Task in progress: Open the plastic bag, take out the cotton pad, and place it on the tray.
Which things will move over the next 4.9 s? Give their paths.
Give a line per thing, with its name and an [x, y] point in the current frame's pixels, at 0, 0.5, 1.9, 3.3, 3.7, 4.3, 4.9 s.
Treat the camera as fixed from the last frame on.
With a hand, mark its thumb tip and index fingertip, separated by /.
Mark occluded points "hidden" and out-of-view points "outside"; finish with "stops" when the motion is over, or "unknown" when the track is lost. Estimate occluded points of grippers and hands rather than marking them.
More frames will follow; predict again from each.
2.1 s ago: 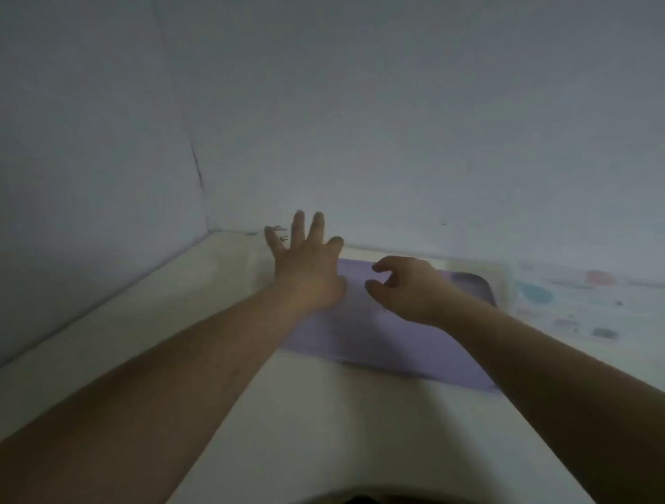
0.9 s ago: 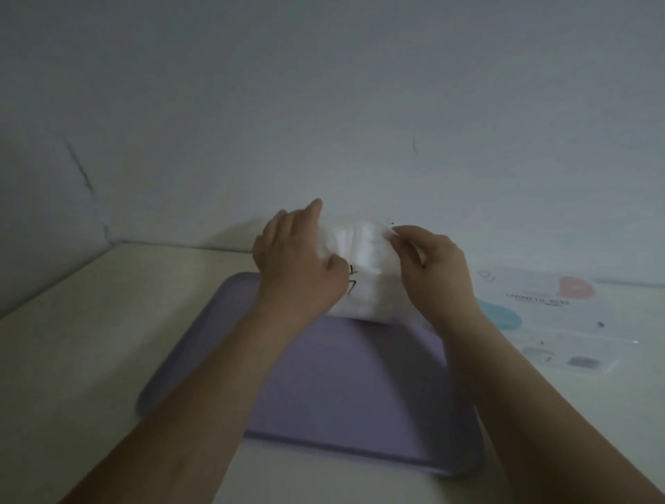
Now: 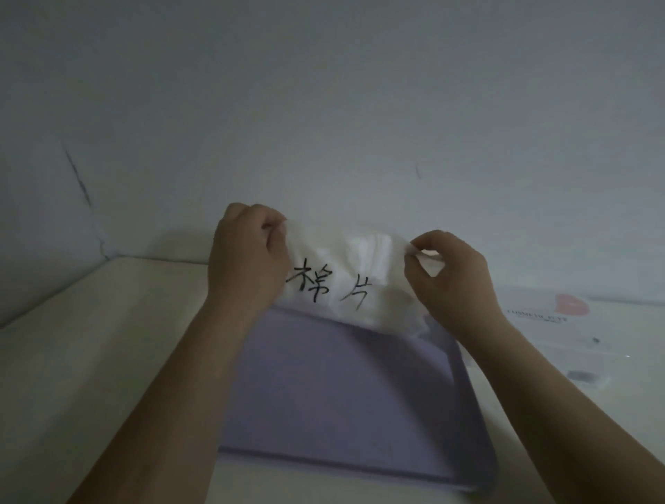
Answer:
translucent plastic bag with handwriting: [345, 279] [350, 320] [363, 311] [356, 322] [326, 299] [312, 322] [348, 350]
bunch of white cotton pads: [359, 275] [344, 325] [372, 321] [360, 333] [360, 321] [347, 351] [395, 357]
left hand: [276, 230]/[284, 229] [350, 252]/[350, 230] [348, 267]/[357, 259] [372, 295]/[341, 318] [362, 345]/[349, 273] [327, 350]/[340, 332] unknown
right hand: [415, 260]/[412, 256] [364, 263]/[364, 258] [382, 261]/[376, 262] [377, 290]/[383, 291] [378, 271]/[384, 283] [362, 298]/[371, 292] [409, 316]/[403, 326]

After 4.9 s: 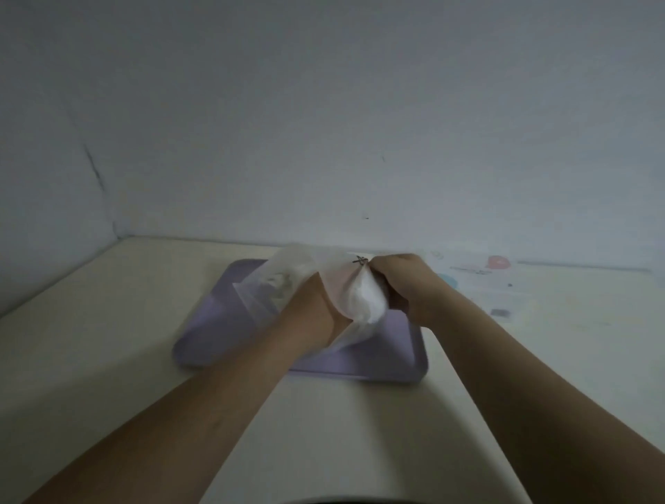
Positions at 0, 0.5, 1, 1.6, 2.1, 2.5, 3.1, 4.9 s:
translucent plastic bag with handwriting: [322, 289] [337, 290] [377, 264] [383, 263] [386, 275] [384, 257] [394, 277] hidden
bunch of white cotton pads: [359, 296] [359, 301] [301, 300] [316, 317] [316, 317] [316, 325] [325, 317] [321, 316]
right hand: [371, 268]/[366, 275] [361, 277]/[356, 291] [404, 223]/[402, 229] [400, 216]/[408, 228] [388, 206]/[374, 231] [400, 208]/[398, 213] [393, 239]/[385, 259] unknown

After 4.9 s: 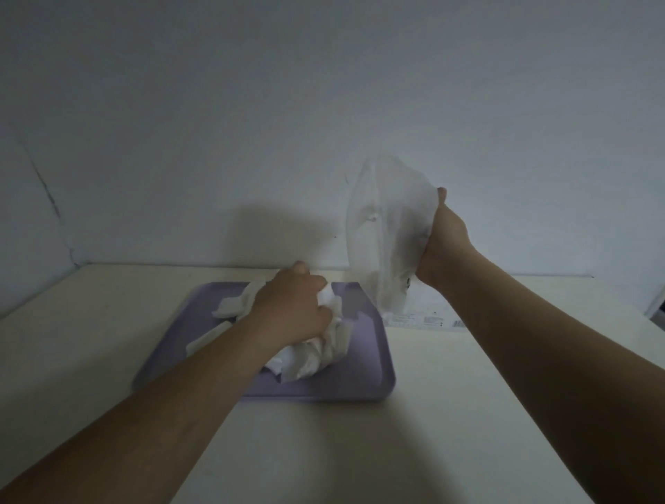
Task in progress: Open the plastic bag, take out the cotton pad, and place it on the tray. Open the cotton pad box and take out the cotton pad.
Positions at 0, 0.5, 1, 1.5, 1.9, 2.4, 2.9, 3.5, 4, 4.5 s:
translucent plastic bag with handwriting: hidden [395, 227] [402, 239] [379, 235] [346, 220] [344, 243] [234, 231] [123, 295] stops
bunch of white cotton pads: [291, 338] [266, 314] stops
clear plastic box with hinged lid: [428, 310] [428, 310] [428, 310] [428, 310] [428, 310] [428, 310] [428, 310] [428, 310] [428, 310] [512, 298]
left hand: [329, 312]/[321, 305] [403, 304]/[394, 261] [323, 275]/[305, 277] [345, 279]/[340, 289] [308, 253]/[314, 274] [351, 249]/[325, 225] [198, 254]/[211, 264] [234, 282]/[242, 289] [420, 306]/[427, 295] [445, 315]/[426, 288]

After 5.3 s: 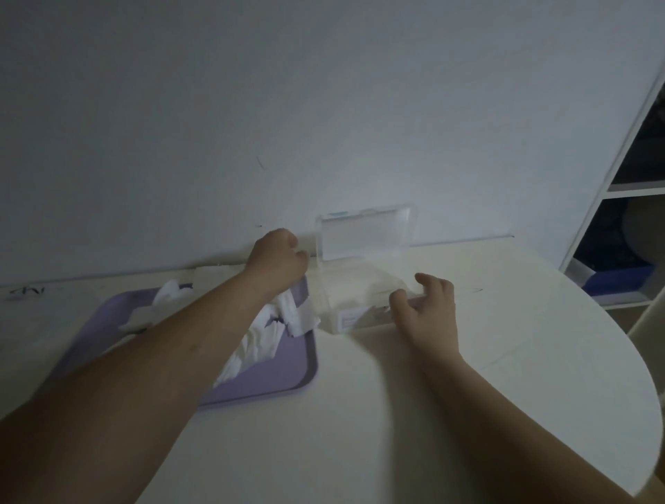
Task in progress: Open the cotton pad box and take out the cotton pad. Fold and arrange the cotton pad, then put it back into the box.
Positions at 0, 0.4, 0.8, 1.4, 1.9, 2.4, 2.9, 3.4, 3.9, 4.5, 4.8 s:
white square cotton pad: [303, 317] [303, 317] [303, 317] [303, 317] [288, 306] [288, 302] [295, 291] [283, 298] [280, 298] [276, 300] [274, 301]
left hand: [303, 252]/[295, 248] [338, 255]/[336, 264] [323, 267]/[331, 267] [247, 340]/[248, 334] [260, 329]/[274, 300] [279, 330]/[268, 335] [271, 324]/[271, 294] [272, 296]/[279, 299] [260, 289]/[264, 295] stops
right hand: [400, 294]/[413, 276] [399, 298]/[416, 269] [385, 294]/[410, 267] [335, 309]/[330, 301] [296, 323]/[299, 303] [295, 300]/[298, 308] [297, 291]/[291, 294] [284, 300]/[282, 297] [294, 290]/[290, 284] [292, 293]/[283, 292] [289, 294]/[279, 293]

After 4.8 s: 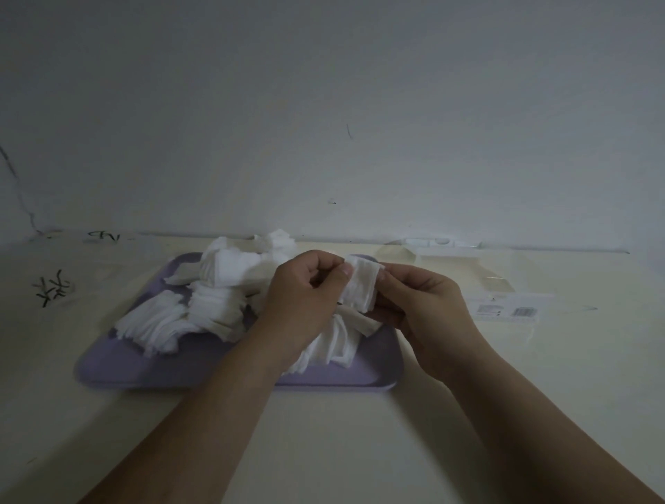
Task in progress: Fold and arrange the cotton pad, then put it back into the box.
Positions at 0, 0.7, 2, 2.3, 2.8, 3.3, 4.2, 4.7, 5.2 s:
white square cotton pad: [361, 283] [366, 274] [365, 295] [359, 291] [365, 285] [367, 292] [371, 301] [371, 305] [369, 308]
left hand: [345, 266]/[348, 270] [348, 274]/[348, 272] [353, 277]/[359, 279] [346, 271]/[351, 276] [348, 272]/[354, 274] [347, 277]/[356, 276] [344, 282]/[352, 283] [346, 287]/[356, 286] [350, 288]/[361, 288]
right hand: [378, 277]/[365, 275] [382, 284]/[380, 278] [376, 272]/[362, 287] [375, 275]/[362, 285] [371, 283]/[382, 256] [369, 290]/[364, 279] [382, 297]/[372, 290] [392, 316]/[367, 282] [383, 325]/[353, 302]

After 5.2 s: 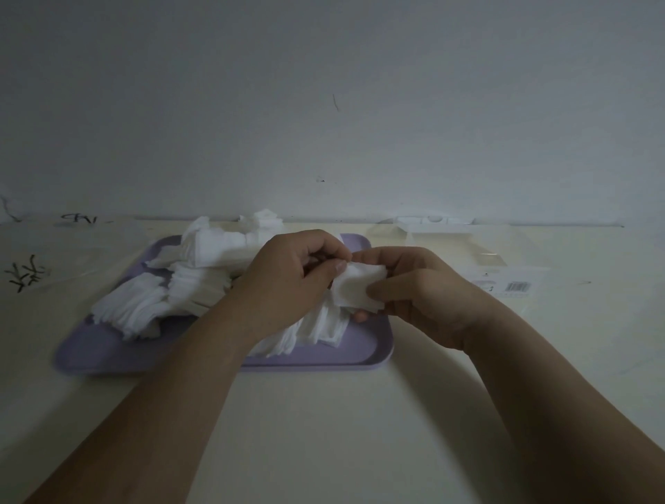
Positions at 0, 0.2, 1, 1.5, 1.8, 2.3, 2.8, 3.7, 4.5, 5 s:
white square cotton pad: [357, 285] [356, 284] [357, 275] [360, 271] [357, 260] [361, 264] [359, 268] [360, 268] [363, 257] [364, 263]
left hand: [338, 264]/[349, 264] [336, 264]/[348, 262] [349, 261]/[352, 258] [346, 254]/[349, 253] [331, 247]/[330, 248] [345, 262]/[342, 260] [346, 270]/[340, 264] [343, 252]/[340, 250] [328, 291]/[348, 269] [311, 299]/[323, 300]
right hand: [372, 302]/[341, 279] [365, 286]/[345, 275] [363, 276]/[342, 265] [361, 272]/[343, 262] [361, 280]/[344, 254] [366, 272]/[351, 255] [363, 275]/[345, 261] [365, 263]/[354, 245] [373, 259]/[368, 263] [378, 263]/[373, 261]

